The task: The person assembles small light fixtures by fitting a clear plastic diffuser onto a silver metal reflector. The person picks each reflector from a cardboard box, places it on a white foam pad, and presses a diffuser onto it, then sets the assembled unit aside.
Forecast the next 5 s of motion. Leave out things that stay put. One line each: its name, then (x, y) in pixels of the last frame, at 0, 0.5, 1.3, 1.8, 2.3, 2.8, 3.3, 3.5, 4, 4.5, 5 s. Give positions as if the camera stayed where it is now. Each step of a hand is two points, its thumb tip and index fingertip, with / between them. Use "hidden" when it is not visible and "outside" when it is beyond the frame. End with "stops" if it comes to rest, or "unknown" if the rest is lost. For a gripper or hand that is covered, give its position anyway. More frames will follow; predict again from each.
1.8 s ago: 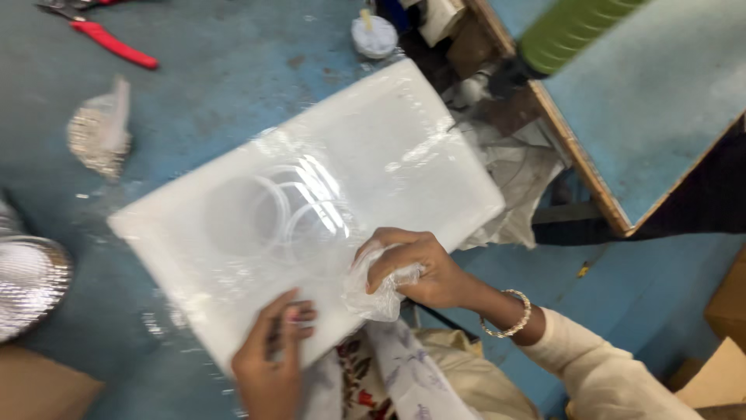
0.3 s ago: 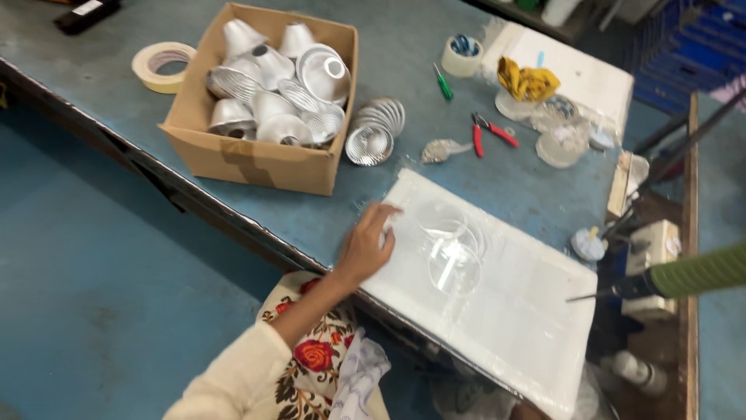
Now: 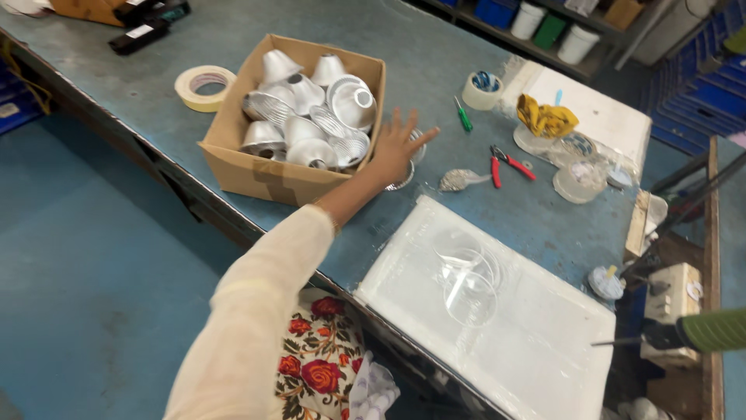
stack of silver reflectors: (403, 167) (404, 164) (424, 171) (411, 177) (407, 182) stops
silver cone reflector: hidden hidden hidden hidden hidden (430, 217) (429, 303) (452, 310) (469, 346) (480, 369) (481, 369)
clear plastic diffuser disc: (470, 299) (470, 299) (470, 299) (470, 299) (470, 299) (470, 299) (483, 303) (461, 322) (482, 362) (484, 372) (485, 372)
left hand: (408, 150)/(441, 126) (413, 140)/(418, 134) (409, 166)/(409, 162) (412, 169)/(399, 149) (422, 196)/(406, 155) (449, 234)/(431, 219) (439, 339)/(445, 283) (462, 345)/(452, 273) (464, 343)/(476, 312) (476, 379)/(495, 335) (479, 388)/(497, 338)

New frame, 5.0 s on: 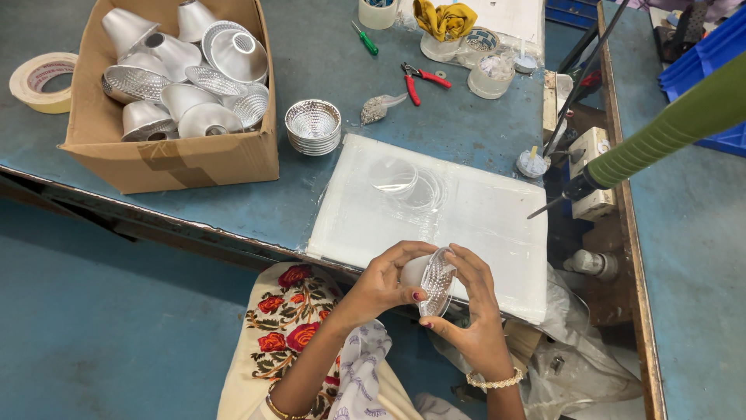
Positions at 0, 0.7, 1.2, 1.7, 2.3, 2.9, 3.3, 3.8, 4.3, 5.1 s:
silver cone reflector: (428, 281) (422, 280) (412, 265) (399, 271) (403, 266) (111, 87) (135, 124) stops
silver cone reflector: hidden hidden hidden hidden hidden hidden hidden (325, 95) (356, 214) (361, 199)
clear plastic diffuser disc: (437, 283) (434, 279) (421, 259) (408, 262) (413, 254) hidden hidden hidden hidden hidden
clear plastic diffuser disc: (394, 175) (394, 175) (394, 175) (394, 175) (394, 175) (394, 175) (394, 175) (394, 175) (393, 185) (391, 202)
left hand: (422, 297)/(433, 250) (424, 296)/(432, 244) (406, 251)/(411, 229) (374, 235)/(416, 259) (376, 232)/(416, 251) (160, 97)/(91, 51) (344, 126)/(308, 81) (352, 107)/(313, 73) (376, 235)/(368, 175) (359, 215)/(337, 176)
right hand: (416, 324)/(446, 254) (416, 321)/(438, 253) (417, 276)/(416, 253) (408, 287)/(403, 258) (427, 275)/(419, 253) (446, 268)/(441, 257) (443, 267)/(438, 256) (380, 187)/(405, 158) (377, 173)/(405, 140) (390, 217)/(398, 179)

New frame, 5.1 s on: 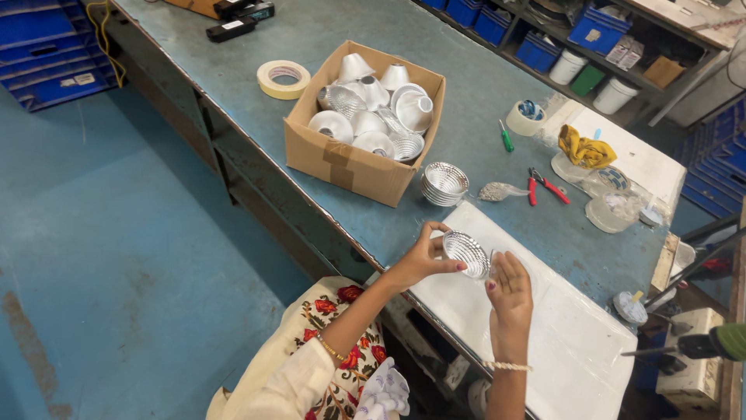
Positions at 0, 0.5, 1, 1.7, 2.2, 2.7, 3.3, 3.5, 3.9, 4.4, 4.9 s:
silver cone reflector: (464, 254) (500, 321) (500, 342) (489, 355) (493, 316) (480, 310) (464, 306) (462, 275) (324, 91) (330, 79) (328, 84)
clear plastic diffuser disc: (493, 268) (504, 326) (499, 347) (488, 359) (494, 317) (483, 306) (468, 302) (467, 271) hidden hidden hidden
left hand: (460, 266)/(450, 227) (477, 325)/(504, 288) (477, 328)/(508, 312) (476, 322)/(500, 322) (487, 307)/(504, 286) (481, 289)/(489, 285) (453, 265)/(472, 319) (441, 241)/(464, 267) (338, 108)/(325, 68) (342, 91)/(326, 62) (437, 163)/(435, 130)
right hand: (489, 280)/(506, 253) (473, 351)/(543, 299) (461, 388)/(530, 319) (456, 402)/(509, 327) (477, 340)/(492, 302) (476, 322)/(488, 299) (479, 313)/(475, 299) (484, 311)/(490, 292) (480, 320)/(487, 303) (487, 316)/(497, 301) (474, 277)/(501, 261)

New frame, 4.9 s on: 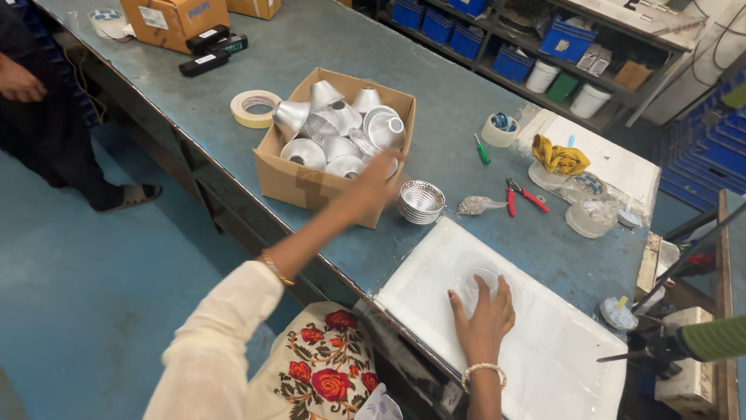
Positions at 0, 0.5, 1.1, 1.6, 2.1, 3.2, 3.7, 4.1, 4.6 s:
stack of silver reflectors: (421, 202) (429, 201) (461, 262) (462, 275) (455, 248) stops
silver cone reflector: hidden hidden hidden hidden (448, 250) (433, 236) (437, 199) (440, 307) (468, 320)
clear plastic diffuser disc: hidden hidden (489, 279) (489, 279) (489, 279) (498, 284) (459, 268) (491, 293) (476, 334)
left hand: (405, 185)/(399, 153) (435, 225)/(440, 184) (456, 297)/(476, 244) (463, 306)/(470, 249) (454, 281)/(448, 247) (443, 244)/(434, 243) (433, 194)/(430, 198) (437, 344)/(448, 277) (453, 321)/(477, 291)
right hand: (451, 295)/(477, 276) (454, 292)/(485, 276) (467, 289)/(493, 282) (467, 292)/(492, 286) (467, 285)/(493, 277) (487, 300)/(507, 290) (443, 288)/(476, 262) (496, 349)/(506, 297) (465, 383)/(494, 327)

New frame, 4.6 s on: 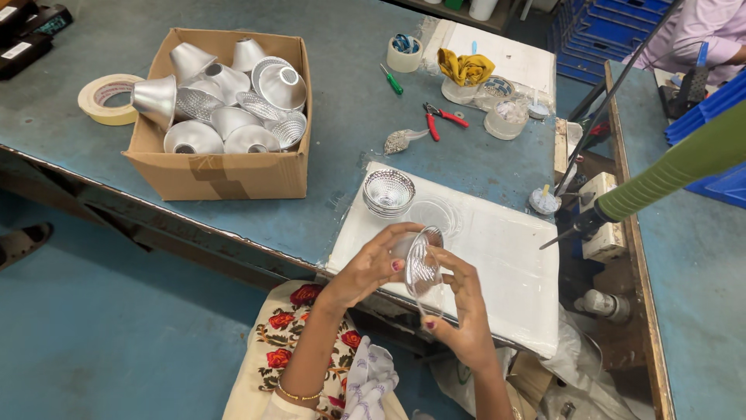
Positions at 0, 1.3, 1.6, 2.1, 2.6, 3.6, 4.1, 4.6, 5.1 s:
silver cone reflector: (416, 259) (419, 265) (419, 266) (418, 267) (413, 257) (408, 260) (259, 136) (286, 125) (286, 125)
clear plastic diffuser disc: (425, 271) (433, 267) (433, 268) (432, 269) (420, 255) (413, 252) hidden hidden hidden
left hand: (400, 267)/(418, 228) (419, 295)/(433, 237) (419, 298)/(433, 239) (421, 299)/(435, 239) (407, 252)/(412, 221) (381, 224)/(434, 249) (295, 142)/(246, 113) (376, 170)/(349, 129) (398, 196)/(375, 151)
right hand: (426, 319)/(441, 257) (420, 304)/(451, 244) (420, 305)/(452, 244) (418, 306)/(449, 243) (412, 281)/(421, 241) (423, 272)/(419, 251) (453, 259)/(459, 238) (442, 258)/(451, 238) (410, 238)/(441, 205)

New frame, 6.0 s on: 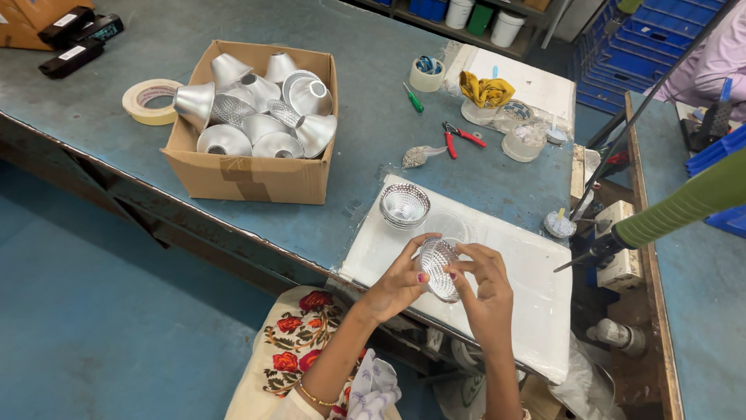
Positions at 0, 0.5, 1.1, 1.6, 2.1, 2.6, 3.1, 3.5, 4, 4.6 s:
silver cone reflector: (438, 268) (441, 279) (444, 292) (440, 302) (438, 281) (436, 285) (433, 300) (431, 298) (433, 297) (440, 284)
clear plastic diffuser disc: (450, 268) (448, 280) (450, 294) (444, 302) (445, 278) (440, 282) (441, 298) (439, 295) (440, 293) (444, 276)
left hand: (426, 276)/(438, 233) (420, 299)/(451, 247) (428, 289)/(449, 265) (427, 275)/(450, 278) (424, 256)/(446, 244) (428, 275)/(445, 244) (439, 289)/(456, 251) (441, 291)/(458, 255) (449, 293)/(460, 252) (447, 273)/(444, 253)
right hand: (448, 276)/(451, 261) (437, 299)/(468, 252) (429, 330)/(465, 255) (425, 344)/(451, 266) (432, 298)/(439, 259) (442, 315)/(438, 266) (440, 342)/(447, 264) (444, 340)/(449, 268) (452, 340)/(453, 268) (446, 293)/(449, 268)

